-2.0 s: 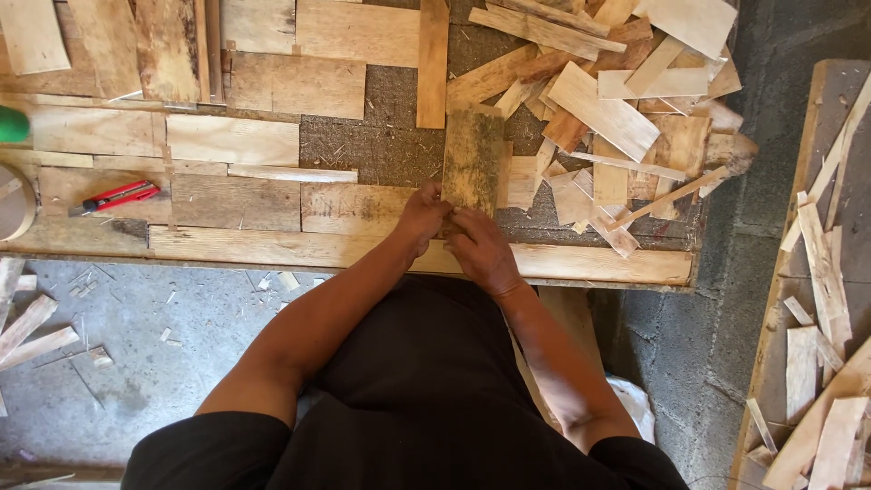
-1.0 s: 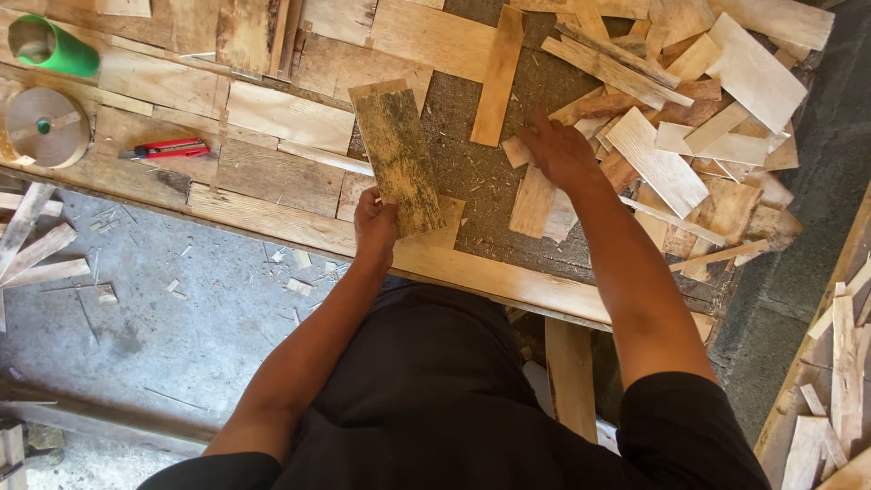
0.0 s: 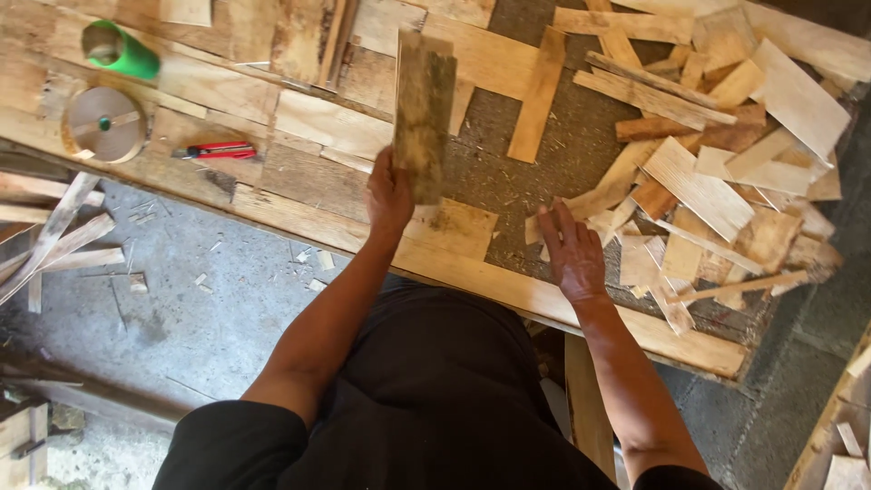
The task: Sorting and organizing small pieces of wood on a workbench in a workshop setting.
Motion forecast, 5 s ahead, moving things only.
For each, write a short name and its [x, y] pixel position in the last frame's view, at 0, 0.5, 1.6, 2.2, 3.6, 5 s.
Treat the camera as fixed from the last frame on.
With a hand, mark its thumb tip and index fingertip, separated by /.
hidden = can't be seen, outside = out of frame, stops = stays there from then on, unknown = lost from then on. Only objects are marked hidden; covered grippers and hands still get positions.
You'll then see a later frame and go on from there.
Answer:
dark mottled wide wood piece: [423, 116] [448, 78] [327, 45] [237, 32] [250, 26] [250, 26]
orange-brown narrow wood strip: [538, 95] [538, 95] [538, 95] [538, 95] [545, 94] [531, 177]
tan wood slat: [578, 208] [566, 212] [549, 189] [535, 178] [581, 165] [556, 186]
left hand: [400, 166]/[400, 148] [421, 137]/[420, 129] [323, 87]/[324, 81] [216, 36]/[211, 17] [526, 149]/[517, 130] [518, 190]/[523, 164]
right hand: [564, 238]/[545, 205] [558, 240]/[544, 205] [502, 190]/[517, 166] [501, 214]/[512, 197] [569, 206]/[582, 190] [550, 218]/[550, 215]

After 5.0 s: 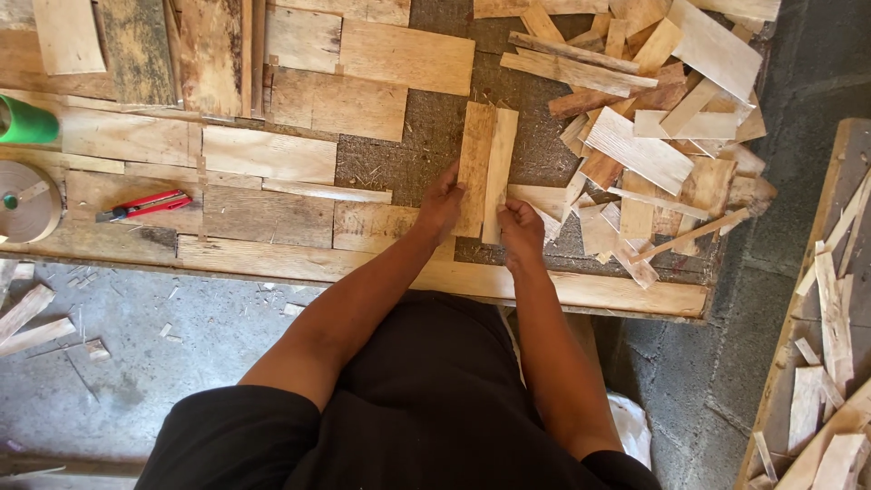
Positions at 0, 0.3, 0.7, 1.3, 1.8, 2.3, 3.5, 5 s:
orange-brown narrow wood strip: [474, 169] [472, 167] [481, 168] [489, 161] [505, 184] [318, 60] hidden hidden
tan wood slat: [499, 174] [495, 170] [502, 167] [493, 156] [506, 181] [312, 48] [222, 56] [222, 56]
whitish grained wide wood piece: [640, 151] [640, 151] [640, 151] [640, 151] [640, 151] [640, 151] [640, 151] [684, 56]
pale wide wood sheet: [716, 49] [716, 49] [716, 49] [716, 49] [716, 49] [716, 49] [716, 49] [695, 49]
left hand: [463, 185]/[464, 158] [464, 185]/[464, 160] [471, 188]/[478, 171] [493, 196]/[483, 186] [480, 193]/[487, 171] [308, 92]/[295, 70] [404, 169]/[398, 152] [473, 214]/[480, 167]
right hand: [499, 206]/[499, 203] [492, 201]/[493, 199] [494, 195]/[495, 191] [508, 205]/[512, 196] [480, 191]/[476, 182] [471, 216]/[489, 186] [610, 206]/[633, 185] [710, 102]/[742, 49]

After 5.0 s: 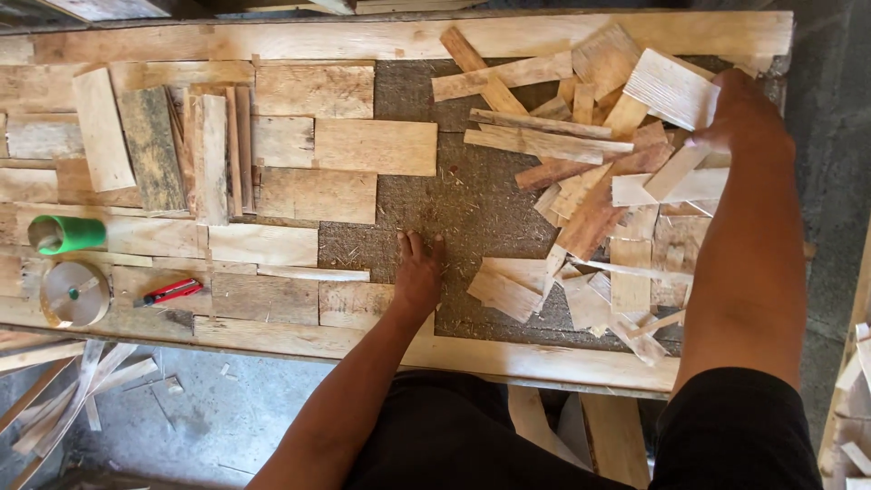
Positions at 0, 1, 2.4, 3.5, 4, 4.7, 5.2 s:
whitish grained wide wood piece: [672, 90] [645, 148] [448, 250] [455, 172] outside outside hidden
pale wide wood sheet: [687, 79] [684, 147] [452, 249] [457, 172] outside outside hidden
short squarish wood pieces: [607, 59] [607, 59] [607, 59] [607, 59] [607, 59] [607, 59] [580, 53]
left hand: [432, 280]/[437, 233] [422, 276]/[427, 232] [422, 236]/[429, 231] [395, 206]/[400, 215] [415, 264]/[411, 221] [408, 251]/[404, 217] [411, 261]/[406, 220]
right hand: [692, 147]/[726, 84] [638, 225]/[712, 169] [452, 290]/[487, 260] [462, 233]/[464, 231] [490, 33]/[496, 28] outside [583, 59]/[600, 46]

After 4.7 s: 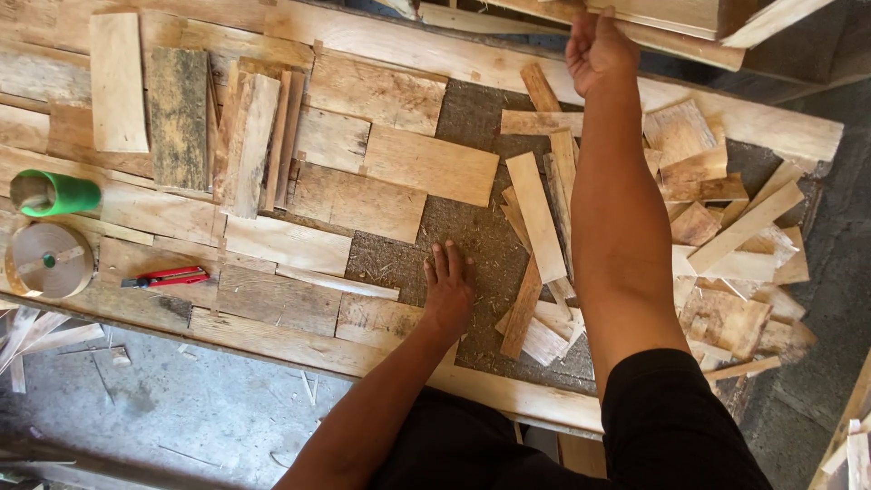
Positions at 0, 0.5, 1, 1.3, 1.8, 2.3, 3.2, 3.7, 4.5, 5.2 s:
short squarish wood pieces: [679, 132] [671, 122] [700, 133] [706, 189] [693, 230] [688, 234] hidden hidden hidden hidden
knotted wide wood piece: hidden hidden hidden hidden hidden hidden hidden hidden [740, 243] [672, 169]
left hand: [464, 290]/[466, 255] [465, 300]/[466, 257] [462, 301]/[466, 261] [460, 306]/[466, 263] stops
right hand: [608, 5]/[593, 10] [675, 130]/[696, 122] [711, 152]/[742, 142] [711, 224]/[763, 186] [704, 258]/[722, 257] [704, 261]/[726, 253] [680, 127]/[693, 109] [649, 190]/[666, 151] [800, 264]/[805, 255] [660, 190]/[670, 186]

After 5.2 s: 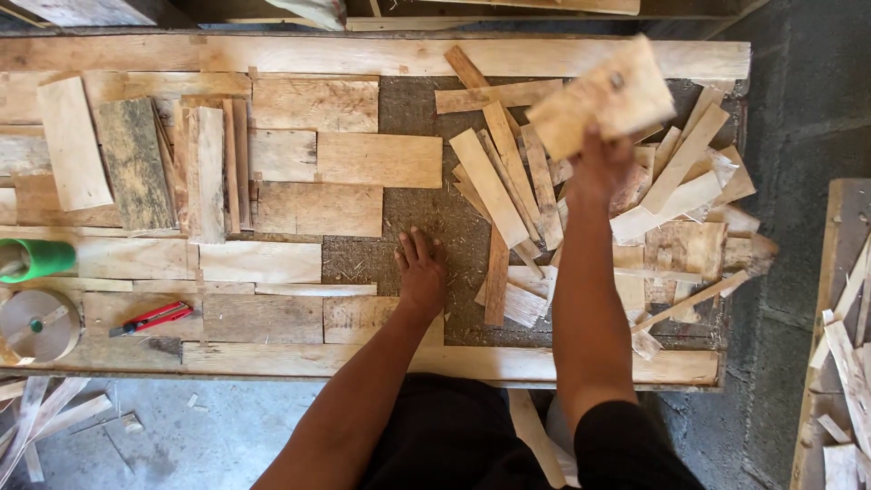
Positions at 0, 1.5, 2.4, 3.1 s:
small grey-tan wood offcuts: [596, 122] [596, 122] [581, 127] [634, 84]
right hand: [594, 121]/[604, 116] [541, 164]/[543, 129] [584, 150]/[592, 122] [629, 92]/[641, 64]

